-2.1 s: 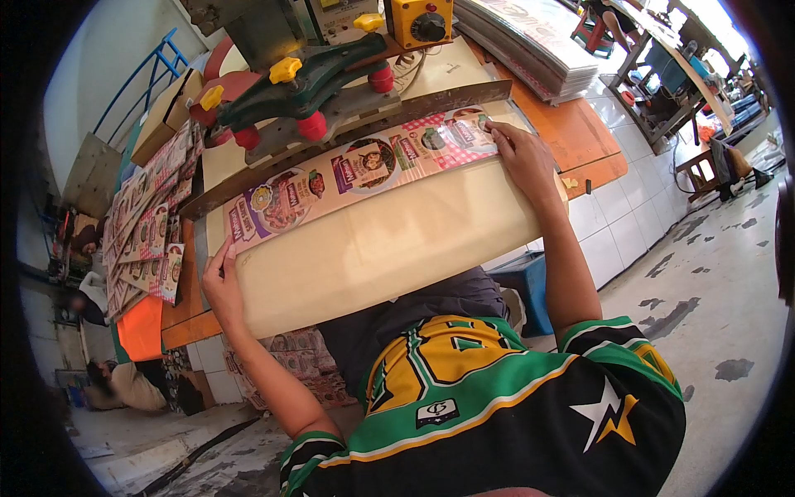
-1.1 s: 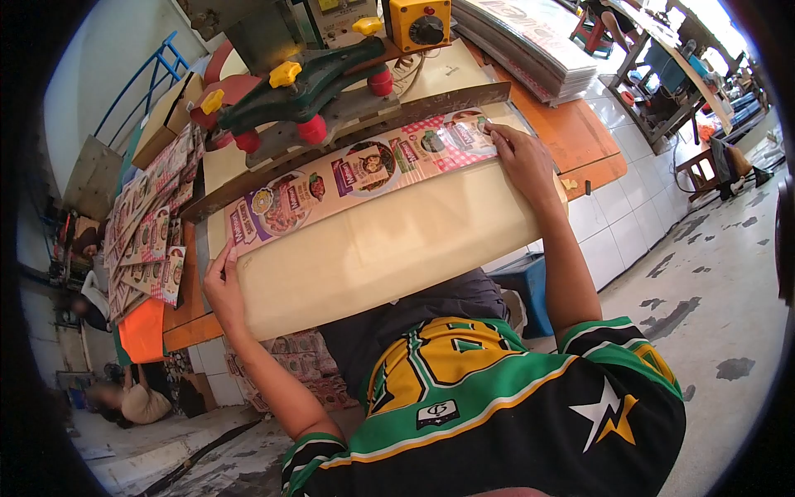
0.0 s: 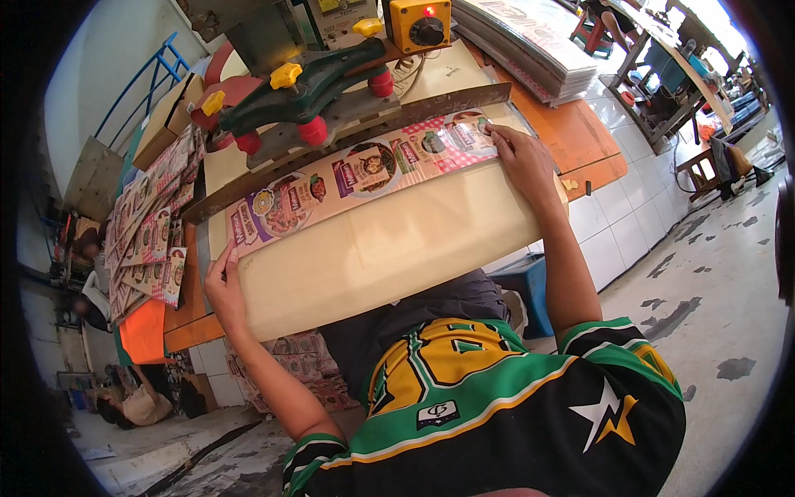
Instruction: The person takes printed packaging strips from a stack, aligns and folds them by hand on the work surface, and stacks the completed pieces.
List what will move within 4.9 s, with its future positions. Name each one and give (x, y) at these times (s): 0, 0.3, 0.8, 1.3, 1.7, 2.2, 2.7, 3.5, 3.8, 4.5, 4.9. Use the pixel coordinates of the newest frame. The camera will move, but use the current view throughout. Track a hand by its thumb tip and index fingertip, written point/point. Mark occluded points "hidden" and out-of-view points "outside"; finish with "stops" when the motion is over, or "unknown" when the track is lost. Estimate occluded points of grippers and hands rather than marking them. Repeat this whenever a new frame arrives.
right hand: (497, 135)/(493, 130) (497, 135)/(494, 130) (498, 135)/(493, 129) (498, 135)/(493, 129) (499, 132)/(493, 123) (486, 123)/(482, 116) stops

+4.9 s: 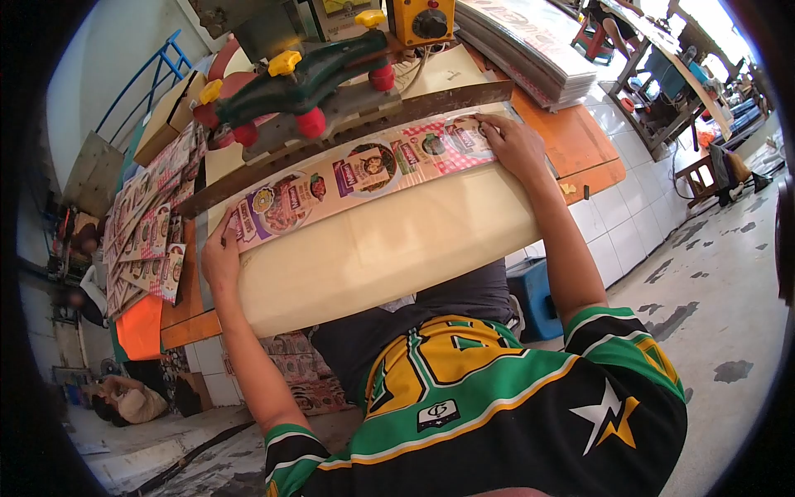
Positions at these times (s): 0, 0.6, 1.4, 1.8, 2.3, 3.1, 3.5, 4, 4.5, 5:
left hand: (229, 227)/(228, 207) (229, 226)/(228, 206) (228, 227)/(228, 208) (227, 226)/(228, 210) (226, 224)/(226, 206) (227, 221)/(226, 204) (227, 220)/(226, 204) (227, 218)/(226, 204) (226, 219)/(227, 204) (213, 228)/(199, 210)
right hand: (488, 128)/(480, 119) (487, 125)/(481, 117) (489, 127)/(481, 117) (490, 125)/(484, 116) (492, 128)/(484, 117) (493, 129)/(486, 118) (494, 128)/(488, 119) (495, 129)/(486, 118) (494, 133)/(490, 118) (503, 120)/(497, 128)

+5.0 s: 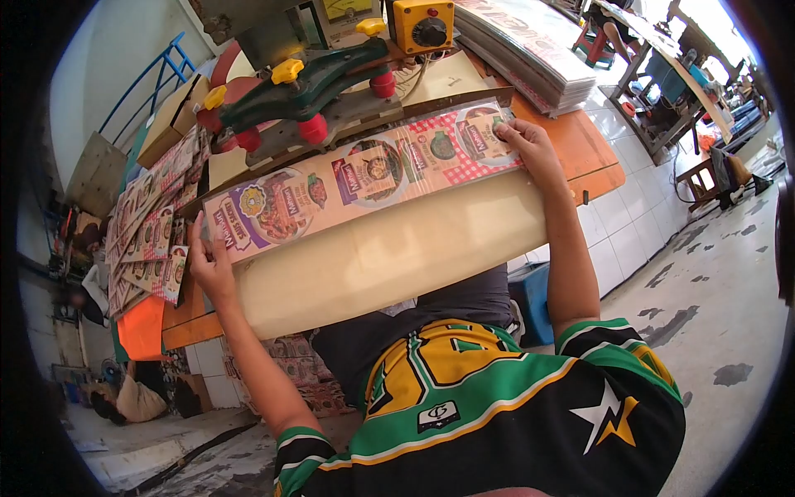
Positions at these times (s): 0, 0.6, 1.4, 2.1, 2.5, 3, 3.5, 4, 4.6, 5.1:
printed sauce packaging strip: (365, 176) (367, 177) (360, 171) (360, 173) (361, 175) (364, 187) (381, 226) (357, 323) (363, 329) (368, 325)
left hand: (216, 231)/(202, 214) (195, 245)/(179, 231) (186, 253)/(172, 244) (202, 241)/(196, 229) (199, 254)/(178, 238) (207, 251)/(203, 243) (208, 295)/(218, 302) (289, 282)/(289, 272) (370, 229)/(371, 218) (364, 224)/(366, 211)
right hand: (502, 126)/(496, 134) (527, 120)/(523, 138) (534, 118)/(522, 127) (519, 116)/(515, 133) (516, 121)/(504, 120) (507, 123)/(499, 124) (507, 128)/(499, 121) (440, 220)/(446, 215) (407, 257)/(414, 238) (403, 259)/(410, 235)

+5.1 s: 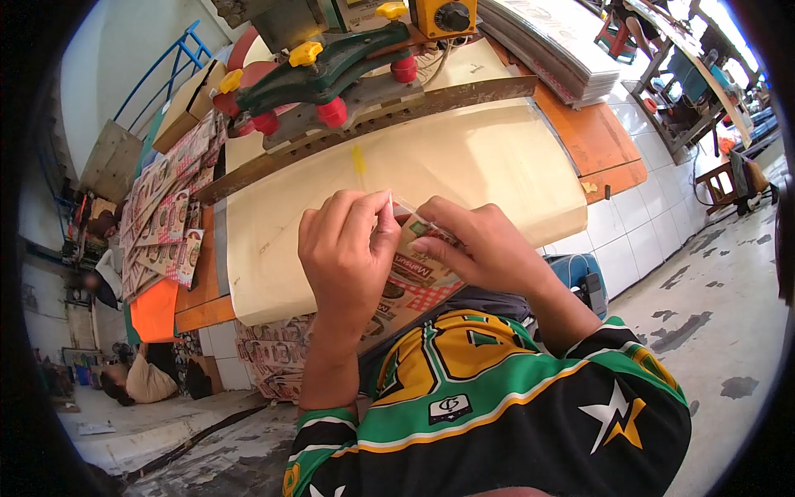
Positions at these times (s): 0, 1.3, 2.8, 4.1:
printed sauce packaging strip: (383, 313) (393, 309) (588, 185) (565, 194)
left hand: (382, 210)/(385, 196) (338, 244)/(369, 250) (158, 314)/(162, 301) (281, 253)/(283, 276)
right hand: (421, 246)/(430, 223) (394, 290)/(386, 263) (687, 133)/(671, 117) (664, 145)/(649, 132)

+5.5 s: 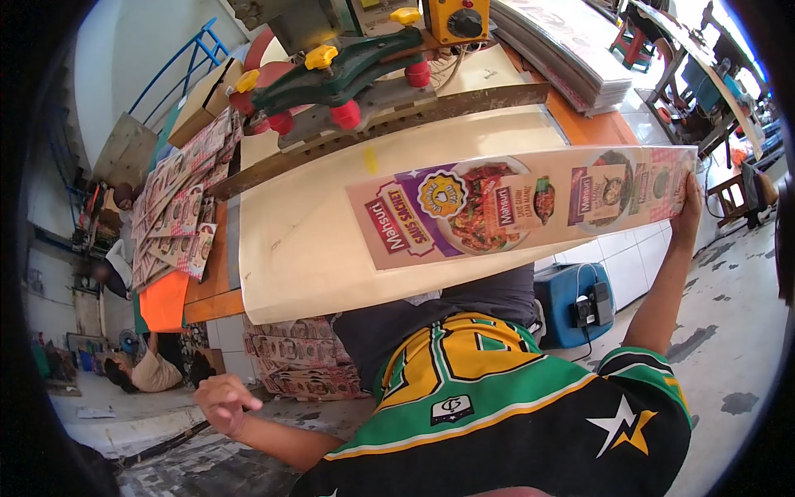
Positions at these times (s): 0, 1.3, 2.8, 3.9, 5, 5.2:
printed sauce packaging strip: (596, 195) (320, 251) (406, 187) (403, 185) (319, 226) (260, 261)
left hand: (218, 423)/(228, 402) (268, 306)/(267, 280) (247, 255)/(250, 242) (241, 262)/(236, 248) (296, 293)/(294, 272) (266, 303)/(266, 286)
right hand: (693, 178)/(680, 163) (527, 162)/(495, 173) (563, 131)/(549, 140) (567, 136)/(557, 138) (519, 157)/(504, 152) (489, 179)/(472, 189)

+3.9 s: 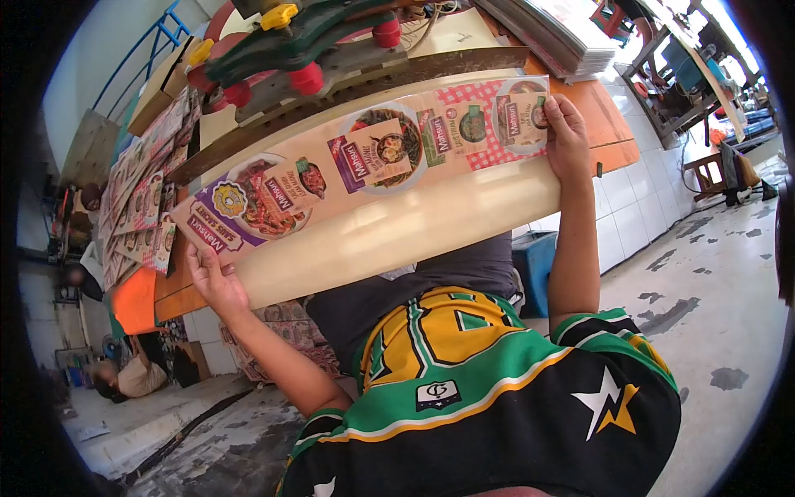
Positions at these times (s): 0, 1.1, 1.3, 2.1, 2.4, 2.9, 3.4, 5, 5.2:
printed sauce packaging strip: (373, 152) (280, 203) (220, 249) (124, 176) (134, 158) stops
left hand: (205, 251)/(199, 236) (261, 280)/(258, 257) (232, 294)/(230, 275) (120, 186)/(109, 196) (140, 186)/(130, 182) (218, 223)/(225, 215) (220, 236)/(229, 228) unknown
right hand: (551, 100)/(539, 102) (502, 120)/(485, 115) (471, 143)/(451, 154) (490, 146)/(487, 156) (490, 147)/(484, 156) (509, 133)/(501, 143) (612, 58)/(616, 55) (620, 42)/(623, 49) (622, 39)/(625, 45)

